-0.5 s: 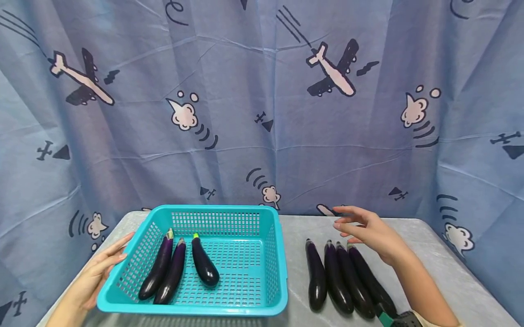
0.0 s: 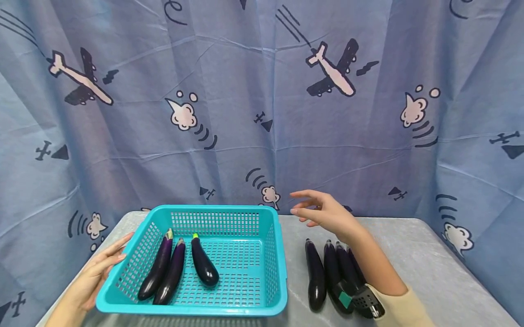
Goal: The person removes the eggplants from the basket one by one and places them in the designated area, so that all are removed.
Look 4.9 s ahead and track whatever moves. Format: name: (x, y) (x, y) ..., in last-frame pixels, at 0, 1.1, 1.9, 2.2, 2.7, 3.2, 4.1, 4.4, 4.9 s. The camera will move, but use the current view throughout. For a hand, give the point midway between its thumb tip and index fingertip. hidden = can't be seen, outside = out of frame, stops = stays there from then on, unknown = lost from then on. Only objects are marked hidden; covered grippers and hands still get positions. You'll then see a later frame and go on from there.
eggplant with bright green stem: (203, 263) (203, 263) (203, 263) (201, 265) (201, 267) (204, 248) (219, 233) (231, 235) (255, 240)
right hand: (299, 204) (227, 220) (207, 246) (202, 252) (202, 255) (206, 238) (223, 221) (235, 221) (259, 224)

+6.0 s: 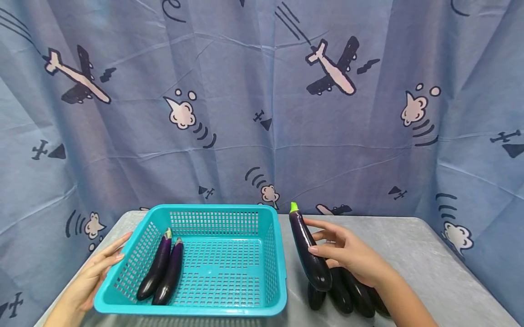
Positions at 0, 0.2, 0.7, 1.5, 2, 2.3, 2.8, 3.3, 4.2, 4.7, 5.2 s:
eggplant with bright green stem: (309, 251) (320, 253) (347, 257) (378, 255) (387, 261) (389, 267) (387, 274) stops
right hand: (314, 231) (326, 234) (352, 238) (385, 238) (393, 247) (392, 250) (390, 260) (389, 263) (391, 262) (395, 256) (394, 244)

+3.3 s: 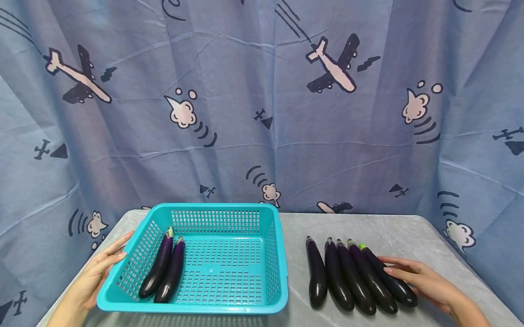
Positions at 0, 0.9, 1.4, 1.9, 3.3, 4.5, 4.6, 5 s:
right hand: (390, 261) (392, 260) (397, 254) (395, 242) (314, 219) (230, 218) (224, 221) (201, 231)

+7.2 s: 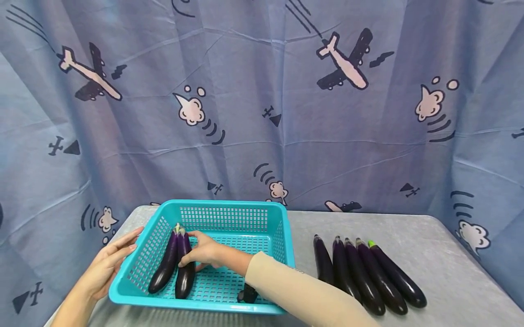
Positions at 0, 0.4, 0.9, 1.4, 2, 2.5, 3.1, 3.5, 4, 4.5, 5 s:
long eggplant with pale stem: (187, 266) (186, 266) (187, 265) (191, 260) (192, 255) (197, 255) (203, 252) (214, 255) (231, 257) (256, 257) (291, 260)
right hand: (192, 248) (192, 244) (190, 242) (192, 239) (193, 234) (197, 234) (203, 229) (212, 231) (229, 229) (256, 227) (289, 226)

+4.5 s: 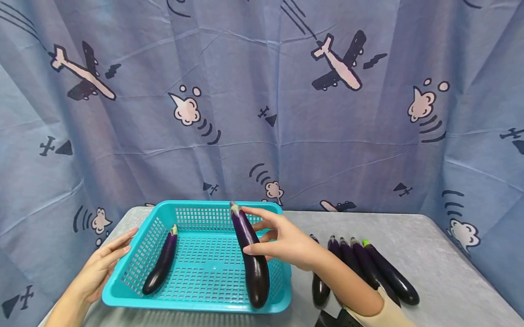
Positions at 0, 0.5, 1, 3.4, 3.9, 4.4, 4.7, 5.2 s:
long eggplant with pale stem: (252, 257) (286, 260) (319, 263) hidden (417, 279) (412, 278) stops
right hand: (252, 227) (285, 226) (319, 230) unknown

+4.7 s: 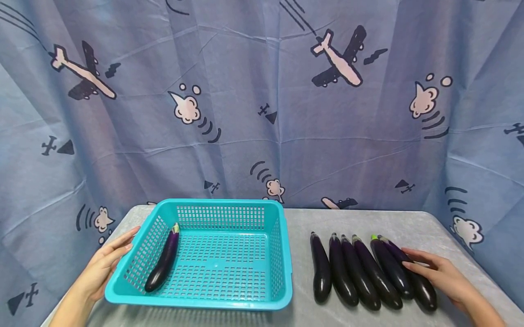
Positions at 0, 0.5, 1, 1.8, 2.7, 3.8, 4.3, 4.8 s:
right hand: (410, 254) (410, 253) (415, 250) (404, 231) (344, 204) (268, 198) (224, 207) (193, 216)

